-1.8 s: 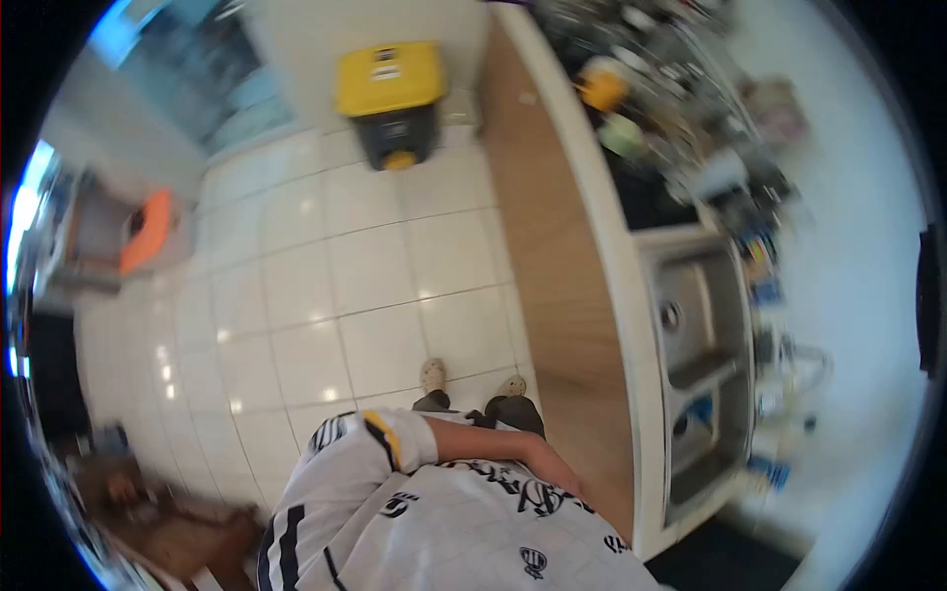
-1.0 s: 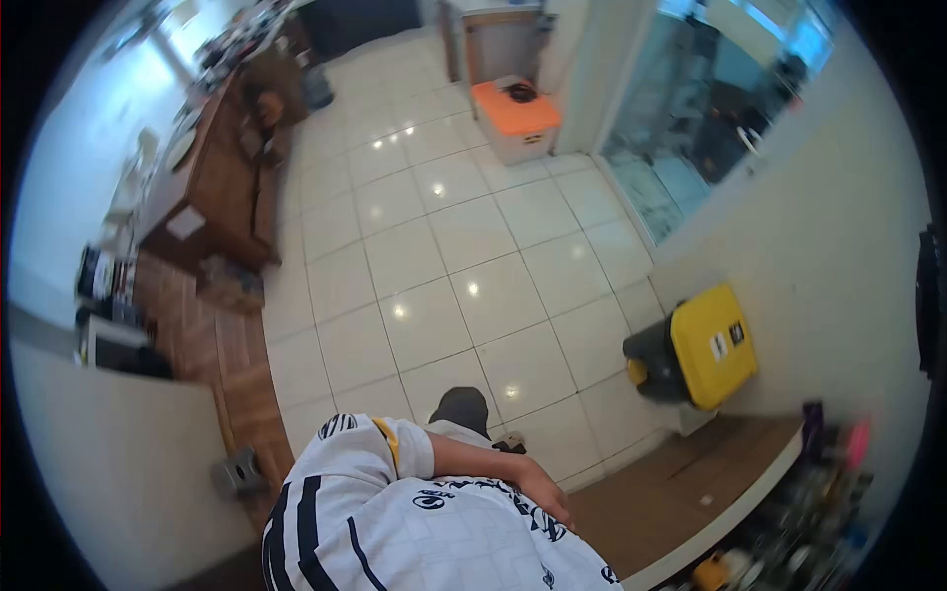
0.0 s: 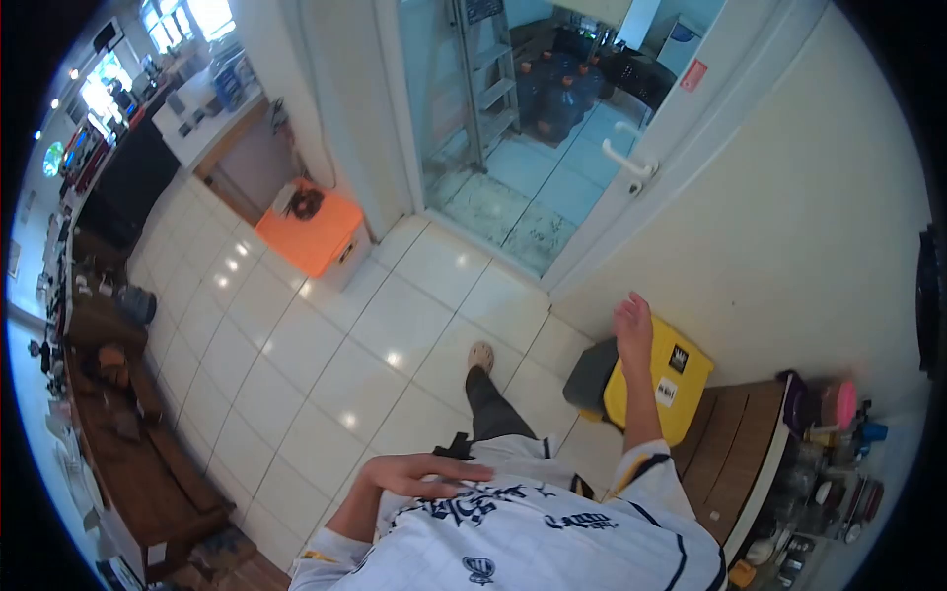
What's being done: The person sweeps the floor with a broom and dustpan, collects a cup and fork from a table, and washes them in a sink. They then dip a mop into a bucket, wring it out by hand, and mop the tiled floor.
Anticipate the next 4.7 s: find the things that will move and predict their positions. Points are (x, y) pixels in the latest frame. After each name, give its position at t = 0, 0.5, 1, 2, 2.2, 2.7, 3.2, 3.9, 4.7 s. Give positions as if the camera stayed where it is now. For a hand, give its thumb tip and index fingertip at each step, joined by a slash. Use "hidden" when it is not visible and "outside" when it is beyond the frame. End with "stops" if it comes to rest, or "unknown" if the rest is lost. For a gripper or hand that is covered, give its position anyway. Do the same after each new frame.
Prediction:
white-framed glass door: (555, 103) (558, 63) (556, 24) outside (573, 8) (586, 46) (601, 99) (660, 71) (672, 67)
string mop with silver handle: hidden hidden hidden (807, 274) (807, 274) (807, 274) (807, 274) (800, 265) (805, 216)
left hand: (453, 492)/(485, 473) (361, 380)/(368, 390) (426, 137)/(424, 147) (637, 107)/(635, 109) (637, 117)/(632, 120) (679, 131)/(674, 133) (711, 164)/(707, 168) (794, 246)/(803, 257) (803, 203)/(794, 200)
right hand: (619, 309)/(631, 294) (616, 166)/(630, 178) (637, 107)/(638, 114) (661, 80)/(657, 91) (698, 167)/(696, 171) (670, 181)/(665, 182) (624, 170)/(617, 172) (672, 166)/(665, 167) (810, 162)/(820, 171)

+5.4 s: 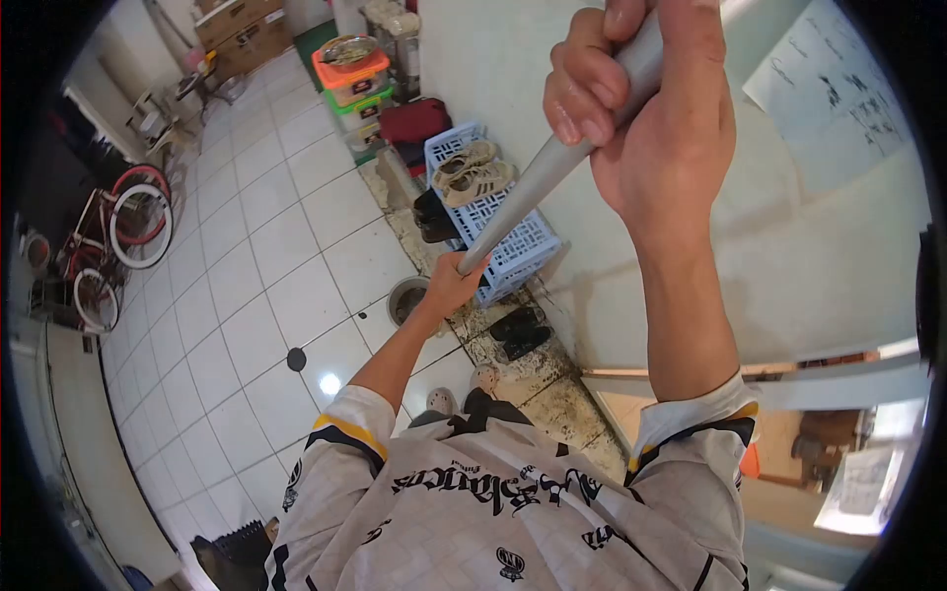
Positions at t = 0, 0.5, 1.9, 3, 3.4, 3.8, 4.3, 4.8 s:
string mop with silver handle: (506, 219) (494, 258) (364, 282) (370, 306) stops
black shoe with pale sole: (512, 324) (512, 324) (512, 324) (512, 324) (496, 306) (482, 290) (461, 268) hidden
left hand: (489, 254)/(470, 280) (480, 291)/(471, 296) (328, 259)/(337, 268) (350, 285)/(347, 297) unknown
right hand: outside/(638, 15) (672, 191)/(602, 105) (451, 342)/(460, 339) (482, 322)/(489, 327) unknown

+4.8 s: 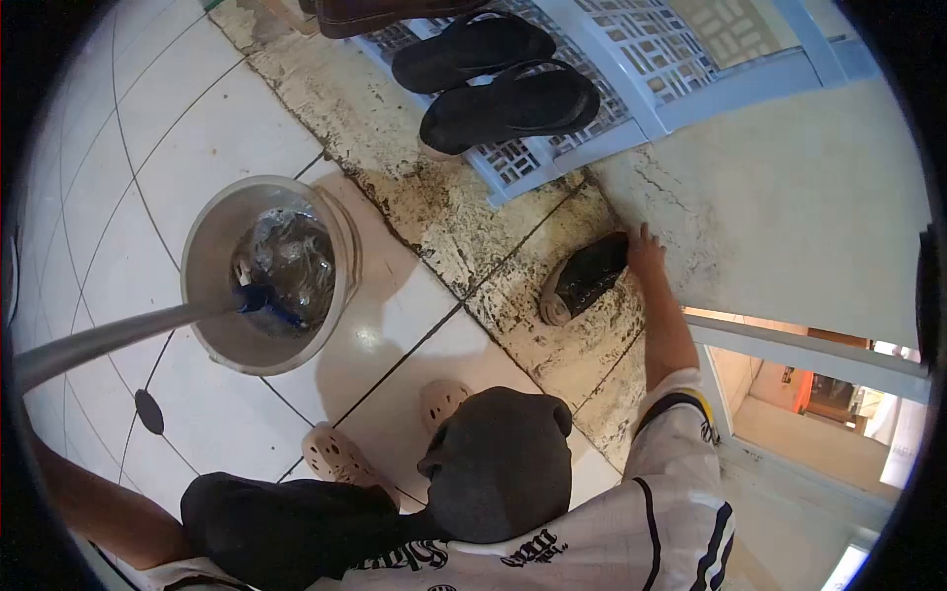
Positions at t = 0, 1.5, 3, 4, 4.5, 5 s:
string mop with silver handle: (111, 338) (61, 425) hidden hidden hidden hidden
black shoe with pale sole: (586, 276) (485, 140) hidden hidden hidden hidden
right hand: (636, 243)/(636, 228) (497, 155)/(487, 161) unknown

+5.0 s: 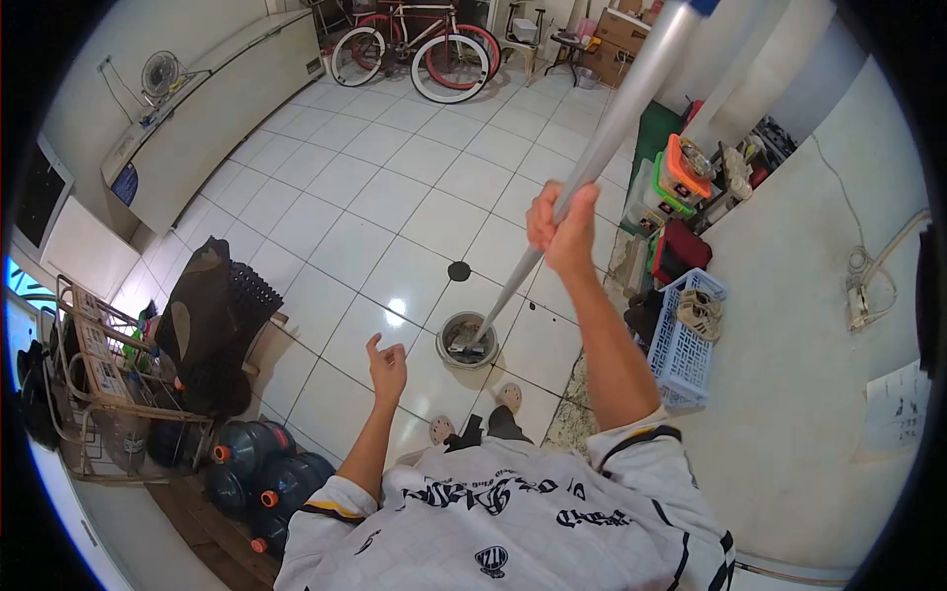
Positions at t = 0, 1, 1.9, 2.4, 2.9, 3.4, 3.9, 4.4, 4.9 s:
string mop with silver handle: (533, 259) (548, 242) (504, 252) (455, 287) (469, 359) (450, 372) (462, 338) (459, 343) (471, 334)
left hand: (399, 347)/(380, 336) (386, 386)/(374, 377) (394, 393)/(385, 386) (484, 324)/(486, 309) (472, 368)/(462, 370) (461, 349)/(452, 357) (469, 326)/(472, 337) (469, 312)/(483, 316) (464, 320)/(478, 329)
right hand: (597, 190)/(551, 223) (583, 155)/(549, 196) (533, 179)/(511, 223) (424, 240)/(425, 248) (483, 344)/(489, 352) (449, 358)/(447, 365) (464, 329)/(458, 335) (479, 347)/(458, 351) (486, 311)/(472, 322)

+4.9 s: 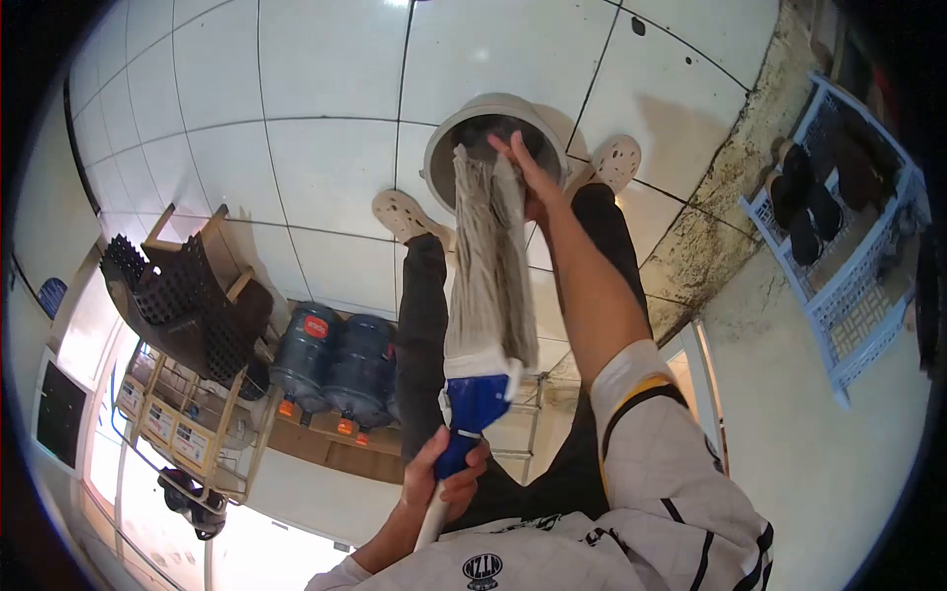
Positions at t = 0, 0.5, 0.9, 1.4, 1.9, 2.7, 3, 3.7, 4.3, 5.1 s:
string mop with silver handle: (471, 414) (456, 397) (421, 389) (435, 372) (455, 318) (505, 296) (509, 265) (481, 301) (513, 292) (536, 261)
left hand: (434, 427)/(482, 430) (471, 428)/(456, 381) (410, 384)/(457, 379) (420, 349)/(426, 332) (453, 322)/(429, 281) (514, 344)/(500, 274) (518, 297)/(506, 240) (496, 328)/(469, 256) (548, 298)/(533, 242) (550, 266)/(525, 204)
right hand: (521, 134)/(491, 146) (448, 170)/(462, 171) (464, 166)/(459, 162) (468, 165)/(481, 164) (462, 155)/(483, 151) (421, 170)/(447, 183) (396, 180)/(427, 192) (419, 157)/(437, 170) (390, 209)/(414, 215) (413, 233)/(419, 233)

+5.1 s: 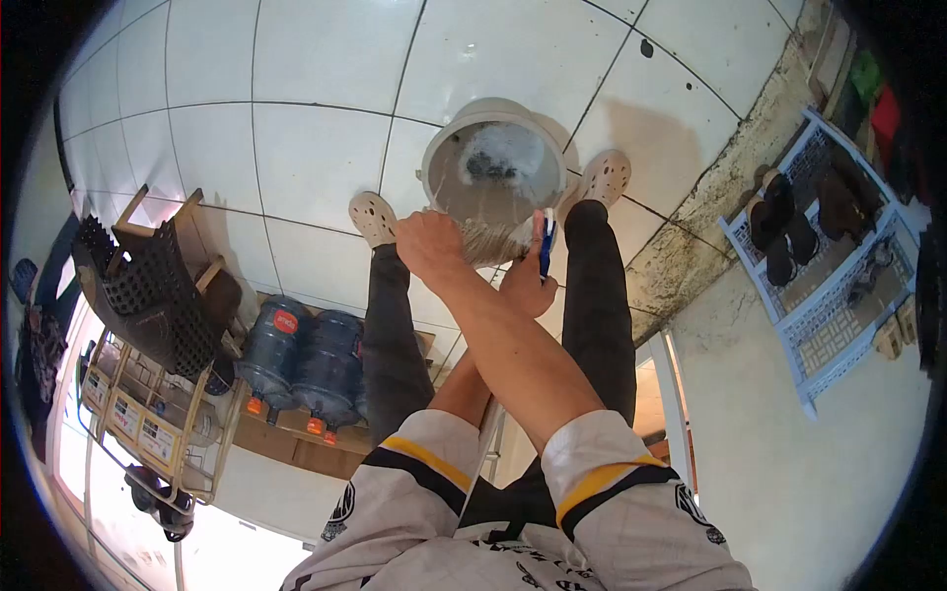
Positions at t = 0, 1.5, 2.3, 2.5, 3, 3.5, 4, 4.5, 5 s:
string mop with silver handle: (536, 273) outside outside outside outside outside outside outside outside
left hand: (548, 279)/(529, 216) outside outside outside (415, 571)/(398, 555) outside outside unknown
right hand: (411, 237)/(416, 237) (649, 220)/(692, 137) unknown

